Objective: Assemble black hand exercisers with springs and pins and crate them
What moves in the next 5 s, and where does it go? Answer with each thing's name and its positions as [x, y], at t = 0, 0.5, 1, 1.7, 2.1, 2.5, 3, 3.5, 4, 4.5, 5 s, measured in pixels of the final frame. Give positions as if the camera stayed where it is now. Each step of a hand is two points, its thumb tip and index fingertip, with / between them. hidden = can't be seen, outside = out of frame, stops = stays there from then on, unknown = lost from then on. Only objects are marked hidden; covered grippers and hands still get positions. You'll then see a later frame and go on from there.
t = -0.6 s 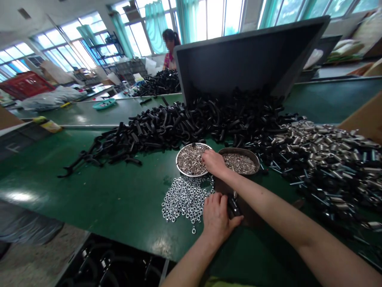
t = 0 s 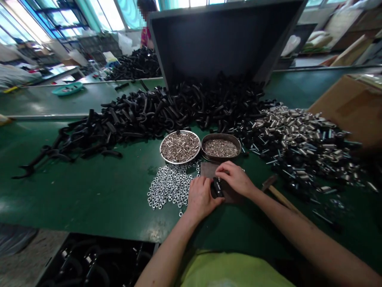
bolt with black knob: [220, 194] [221, 194] [222, 194] [223, 193] [220, 186] [205, 180] [213, 184] [222, 190] [229, 195] [232, 191] [233, 188]
silver metal barrel fitting: hidden hidden [221, 179] [221, 178] [214, 171] [212, 172] [217, 171] [224, 174] [222, 178] [220, 177] [217, 178]
left hand: [221, 199]/[214, 183] [221, 198]/[215, 184] [222, 199]/[215, 174] [224, 198]/[217, 179] [222, 189]/[209, 175] [201, 175]/[211, 178] [209, 182]/[215, 180] [231, 196]/[220, 178] [229, 197]/[218, 184] [228, 201]/[217, 185] [225, 204]/[220, 193]
right hand: [217, 172]/[217, 175] [217, 181]/[216, 183] [223, 151]/[221, 150] [228, 144]/[223, 144] [232, 156]/[231, 156] [225, 182]/[225, 183] [225, 181]/[226, 184] [228, 180]/[224, 179] [235, 184]/[230, 180] [230, 191]/[225, 188] [231, 190]/[225, 186]

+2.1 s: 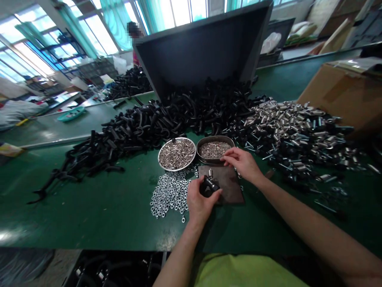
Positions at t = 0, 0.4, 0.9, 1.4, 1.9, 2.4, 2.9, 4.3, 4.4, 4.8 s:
black curved plastic handle: [207, 187] [210, 195] [213, 196] [214, 189] [220, 191] [219, 192] [218, 195] [218, 194] [218, 194] [215, 188]
bolt with black knob: [215, 187] [199, 183] [205, 186] [216, 191] [226, 195] [229, 191] [229, 189] [236, 189] [235, 190] [225, 189]
silver metal barrel fitting: [211, 173] [207, 174] [211, 173] [220, 175] [220, 179] [217, 178] [215, 180] [215, 180] [215, 180] [212, 177]
left hand: [218, 190]/[205, 178] [196, 179]/[206, 181] [202, 185]/[210, 182] [227, 196]/[216, 180] [227, 197]/[215, 185] [227, 201]/[215, 186] [224, 205]/[219, 195] [225, 203]/[210, 185] [225, 202]/[210, 184] [214, 196]/[211, 180]
right hand: [224, 157]/[223, 156] [218, 183]/[219, 184] [219, 182]/[220, 185] [224, 180]/[220, 180] [231, 184]/[226, 180] [227, 191]/[223, 188] [229, 190]/[223, 187] [239, 192]/[232, 184] [235, 192]/[230, 184] [225, 191]/[225, 190]

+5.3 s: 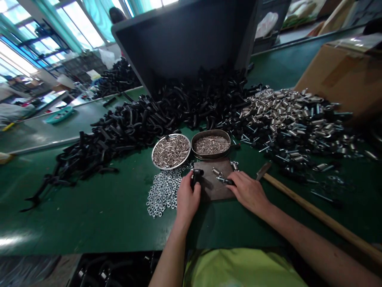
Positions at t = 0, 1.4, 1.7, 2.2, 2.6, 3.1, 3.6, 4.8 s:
black curved plastic handle: [195, 177] [281, 180] outside hidden hidden hidden hidden hidden
left hand: [198, 183]/[195, 172] [232, 198]/[225, 185] [217, 190]/[210, 183] [196, 186]/[197, 182] [191, 185]/[192, 182] [159, 144]/[161, 144] [169, 124]/[169, 122] [180, 197]/[176, 198]
right hand: [229, 184]/[229, 183] [268, 184]/[270, 178] outside [260, 170]/[256, 171] [204, 178]/[204, 176] [208, 176]/[206, 182] [213, 173]/[211, 178] [229, 184]/[226, 181]

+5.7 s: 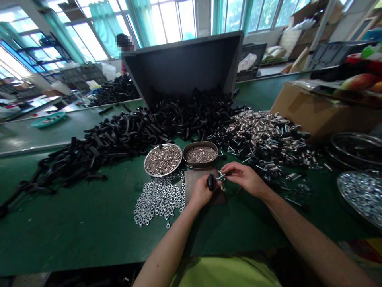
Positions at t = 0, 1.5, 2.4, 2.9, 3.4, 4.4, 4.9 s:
black curved plastic handle: [211, 183] [214, 173] [205, 185] [208, 191] [214, 196] [207, 205] [202, 206]
silver metal barrel fitting: [223, 187] hidden [223, 176] [215, 178] [217, 180] [207, 184] [207, 187]
left hand: [220, 183]/[217, 185] [226, 176]/[223, 177] [218, 176]/[216, 183] [222, 189]/[218, 191] [227, 201]/[221, 197] [201, 186]/[212, 202] [207, 195]/[209, 204]
right hand: [226, 177]/[224, 173] [233, 173]/[229, 171] [223, 180]/[220, 176] [213, 182]/[214, 178] [211, 183]/[214, 183] [208, 191]/[208, 194] [219, 162]/[218, 161]

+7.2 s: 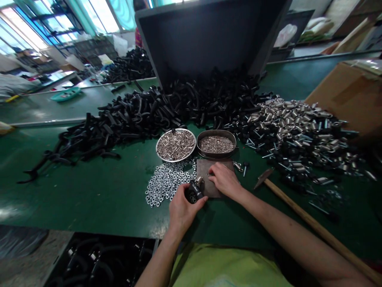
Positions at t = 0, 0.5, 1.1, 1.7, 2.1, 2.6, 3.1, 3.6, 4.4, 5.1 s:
black curved plastic handle: [192, 193] [215, 189] [216, 191] [217, 194] [216, 195] [215, 193] [210, 193] [212, 192] stops
silver metal barrel fitting: [199, 182] [221, 179] hidden hidden [220, 183] [220, 182] [211, 173] [214, 172] [218, 173] [221, 173]
bolt with black knob: [200, 196] [220, 194] [220, 194] [220, 199] [220, 199] [220, 198] [203, 180] [205, 179] [206, 181] hidden
left hand: [204, 196]/[190, 187] [221, 199]/[214, 183] [222, 199]/[215, 180] [223, 203]/[218, 181] [220, 204]/[219, 182] [224, 202]/[218, 180] [200, 175]/[211, 180] [201, 175]/[212, 181] [204, 175]/[215, 181] [212, 183]/[219, 179]
right hand: [210, 176]/[210, 176] [221, 169]/[221, 172] [216, 179]/[217, 184] [207, 173]/[206, 175] [209, 172]/[206, 173] [210, 167]/[211, 168] [219, 180]/[219, 182] [219, 178]/[221, 182] [221, 181]/[224, 184] [221, 185]/[218, 177]

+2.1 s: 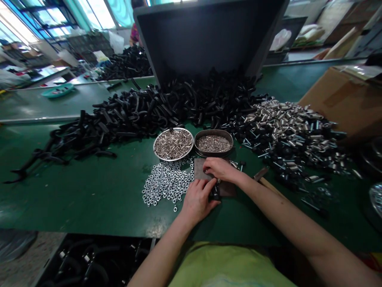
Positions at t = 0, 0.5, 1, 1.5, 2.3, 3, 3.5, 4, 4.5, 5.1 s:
black curved plastic handle: [214, 193] [213, 191] [208, 191] [210, 190] [212, 190] [211, 189] [214, 187] [213, 185] stops
silver metal barrel fitting: [218, 182] [218, 181] [209, 172] [212, 171] [216, 172] [218, 171] [220, 174] [221, 176] stops
bolt with black knob: [217, 198] [217, 196] [201, 179] [202, 178] [204, 179] hidden hidden [217, 191] stops
hammer with wooden handle: [276, 191] [276, 191] [276, 191] [276, 191] [276, 191] [276, 191] [276, 191] [304, 209] [265, 186] [270, 203]
left hand: [218, 202]/[217, 180] [221, 200]/[215, 179] [198, 174]/[209, 179] [199, 174]/[210, 179] [202, 174]/[212, 180] [210, 181]/[217, 177] [219, 196]/[216, 176] [218, 196]/[212, 179] stops
right hand: [207, 171]/[203, 172] [208, 166]/[208, 167] [217, 178]/[217, 180] [216, 177]/[219, 180] [219, 179]/[222, 183] [218, 184]/[216, 176] [224, 179]/[217, 178] [277, 192]/[276, 187] [251, 187]/[242, 171] [247, 192]/[240, 179]

